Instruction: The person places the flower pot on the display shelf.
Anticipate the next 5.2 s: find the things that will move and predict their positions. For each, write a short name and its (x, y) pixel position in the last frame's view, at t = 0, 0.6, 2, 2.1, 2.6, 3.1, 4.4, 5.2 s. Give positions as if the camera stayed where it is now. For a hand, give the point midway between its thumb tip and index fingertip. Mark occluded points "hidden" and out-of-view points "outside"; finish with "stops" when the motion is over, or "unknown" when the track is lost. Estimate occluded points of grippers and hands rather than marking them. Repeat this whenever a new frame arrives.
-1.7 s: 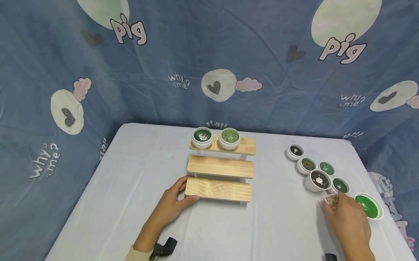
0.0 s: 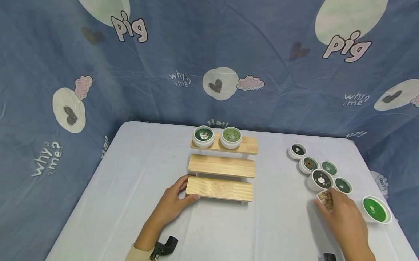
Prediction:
square white pot with pebbles: (325, 199) (311, 193) (275, 149) (273, 146) (259, 141) (254, 140) stops
right hand: (314, 194) (298, 187) (261, 146) (259, 144) (247, 138) (240, 137) (266, 157) (310, 175)

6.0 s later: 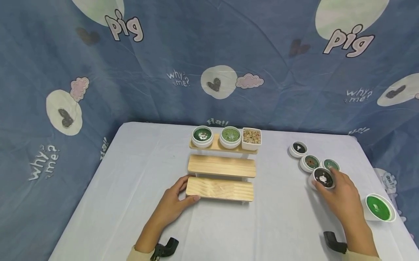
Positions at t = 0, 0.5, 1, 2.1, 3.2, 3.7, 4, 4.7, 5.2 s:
tall round white pot with black top: (322, 179) (322, 179) (321, 179) (318, 183) (318, 183) (318, 183) (318, 182) (304, 181) (287, 180)
right hand: (315, 174) (315, 176) (314, 176) (310, 179) (310, 179) (310, 179) (310, 178) (294, 177) (276, 176)

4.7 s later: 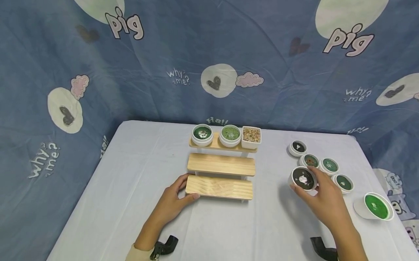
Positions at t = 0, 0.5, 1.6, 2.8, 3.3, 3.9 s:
tall round white pot with black top: (303, 179) (286, 178) (221, 166) (205, 160) (202, 158) (201, 158)
right hand: (293, 175) (275, 174) (211, 163) (197, 160) stops

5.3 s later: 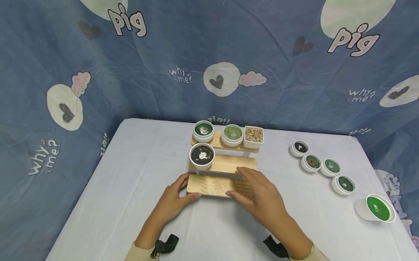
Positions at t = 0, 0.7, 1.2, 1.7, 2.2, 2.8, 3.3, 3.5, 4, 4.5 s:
large white pot with bright green top: (376, 208) (376, 208) (376, 208) (376, 208) (378, 210) (378, 212) (375, 215) (375, 214) (376, 214) (365, 206)
right hand: (227, 180) (302, 181) (345, 187) (363, 196) (370, 203) (365, 206) (364, 209) (366, 210) (369, 208) (357, 200)

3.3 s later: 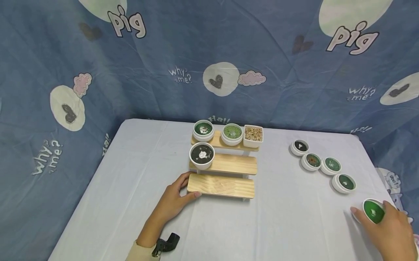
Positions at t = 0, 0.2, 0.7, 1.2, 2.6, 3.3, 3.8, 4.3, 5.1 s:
large white pot with bright green top: (373, 212) (374, 212) (374, 212) (363, 204) (260, 181) (239, 166) (234, 162) stops
right hand: (364, 207) (367, 208) (369, 207) (357, 198) (250, 177) (228, 163) (224, 159) stops

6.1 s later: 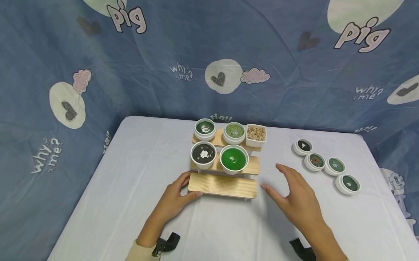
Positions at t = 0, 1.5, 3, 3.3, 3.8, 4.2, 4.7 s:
small round white pot with dark green top: (348, 184) (349, 185) (349, 186) (345, 185) (328, 181) (306, 179) (277, 169)
right hand: (263, 175) (343, 180) (341, 185) (337, 184) (319, 180) (295, 177) (267, 170)

